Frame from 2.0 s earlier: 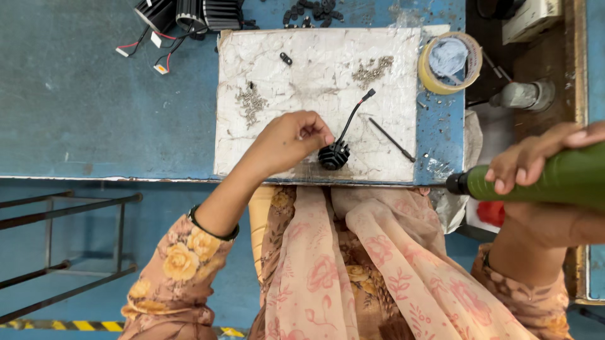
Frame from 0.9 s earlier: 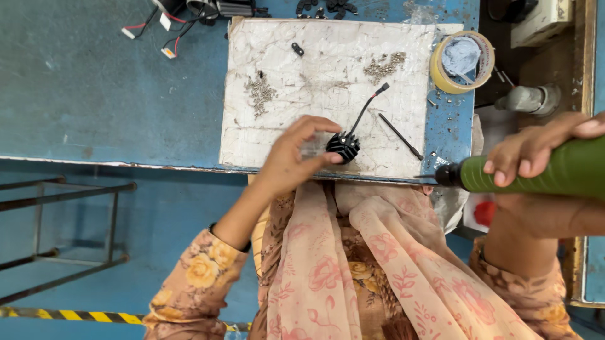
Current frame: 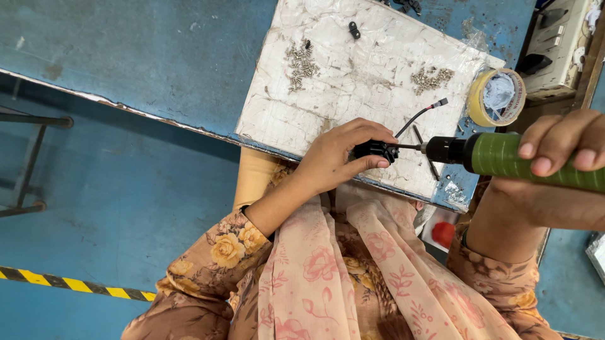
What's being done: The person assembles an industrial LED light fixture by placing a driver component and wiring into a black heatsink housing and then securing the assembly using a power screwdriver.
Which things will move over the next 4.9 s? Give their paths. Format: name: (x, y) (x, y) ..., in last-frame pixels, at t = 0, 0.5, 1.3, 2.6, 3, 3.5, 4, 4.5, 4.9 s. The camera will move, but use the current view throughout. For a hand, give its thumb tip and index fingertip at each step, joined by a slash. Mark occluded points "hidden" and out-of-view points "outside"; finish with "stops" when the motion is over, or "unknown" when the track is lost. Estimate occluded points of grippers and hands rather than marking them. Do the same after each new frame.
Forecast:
black finned heatsink housing with cable: (376, 152) (376, 149) (375, 139) (378, 148) (375, 145) (375, 144) (378, 145) (383, 145) (388, 143)
green power screwdriver: (520, 158) (511, 143) (503, 148) (510, 137) (509, 134) (500, 140) (516, 130) (514, 132) (530, 140)
left hand: (388, 165)/(394, 141) (386, 173)/(386, 130) (381, 161)/(383, 118) (384, 139)/(387, 132) (377, 172)/(393, 114) (376, 166)/(382, 113) (377, 166)/(385, 128) (381, 161)/(384, 127) (380, 165)/(376, 138)
right hand: outside/(583, 167) (574, 156)/(576, 147) (520, 178)/(545, 178) outside/(559, 143) (593, 125)/(580, 135) (581, 142)/(566, 150) outside/(586, 135) outside/(565, 132) outside/(578, 145)

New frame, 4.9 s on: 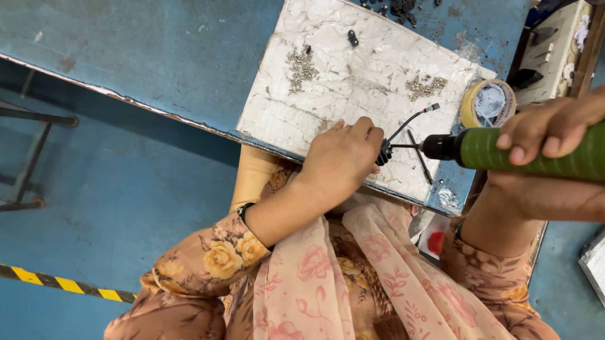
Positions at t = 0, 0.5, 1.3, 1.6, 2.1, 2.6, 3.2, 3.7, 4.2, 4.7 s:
black finned heatsink housing with cable: (382, 152) (377, 158) (373, 159) (374, 157) (398, 149) (380, 153) stops
green power screwdriver: (516, 151) (534, 178) (555, 195) (543, 190) (553, 189) (546, 182) (527, 150) (523, 148) (519, 132) (517, 123)
left hand: (375, 174)/(371, 146) (371, 174)/(371, 142) (381, 151)/(391, 143) (373, 179)/(387, 131) (415, 166)/(390, 129) (388, 176)/(379, 136) (389, 176)/(379, 144) stops
right hand: outside/(561, 156) outside/(600, 152) outside/(604, 169) outside outside outside outside/(601, 112) outside/(593, 114) outside/(572, 94) outside/(537, 98)

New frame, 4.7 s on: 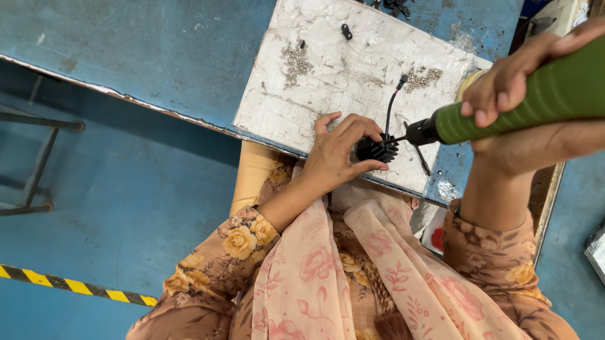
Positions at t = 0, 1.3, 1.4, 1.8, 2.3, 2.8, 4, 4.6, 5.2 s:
black finned heatsink housing with cable: (377, 149) (381, 148) (382, 148) (380, 149) (381, 149) (379, 150) (395, 146) (377, 145) (389, 141)
green power screwdriver: (510, 106) (530, 122) (529, 121) (527, 114) (535, 114) (547, 115) outside (593, 183) (577, 176)
left hand: (385, 169)/(375, 139) (386, 146)/(381, 140) (386, 146)/(380, 140) (386, 145)/(380, 139) (386, 146)/(380, 139) (384, 148)/(379, 138) (374, 189)/(387, 133) (376, 130)/(384, 132) (383, 133)/(393, 128)
right hand: outside/(529, 80) outside/(584, 77) outside/(594, 73) outside/(558, 83) outside/(578, 74) outside outside outside outside/(593, 156)

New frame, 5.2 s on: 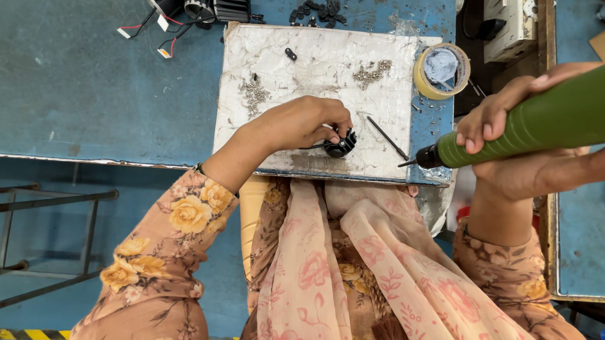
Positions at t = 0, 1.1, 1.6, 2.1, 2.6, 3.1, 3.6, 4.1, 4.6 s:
black finned heatsink housing with cable: (339, 143) (322, 133) (319, 132) (319, 131) (317, 131) (318, 132) (319, 133) (317, 132) (314, 128)
green power screwdriver: (515, 128) (421, 69) (422, 67) (417, 66) (410, 59) (399, 58) (409, 59) (414, 59) (408, 56)
left hand: (333, 137)/(339, 130) (325, 135)/(322, 125) (322, 134)/(320, 124) (322, 133)/(318, 125) (322, 134)/(319, 126) (321, 135)/(321, 127) (322, 138)/(322, 125) (318, 139)/(318, 119) (312, 129)/(315, 117)
right hand: outside/(526, 104) (547, 71)/(442, 61) (550, 67)/(433, 69) (545, 83)/(419, 65) (542, 57)/(415, 54) (508, 38)/(399, 60) (532, 44)/(414, 44) (535, 54)/(421, 55) (526, 62)/(422, 54)

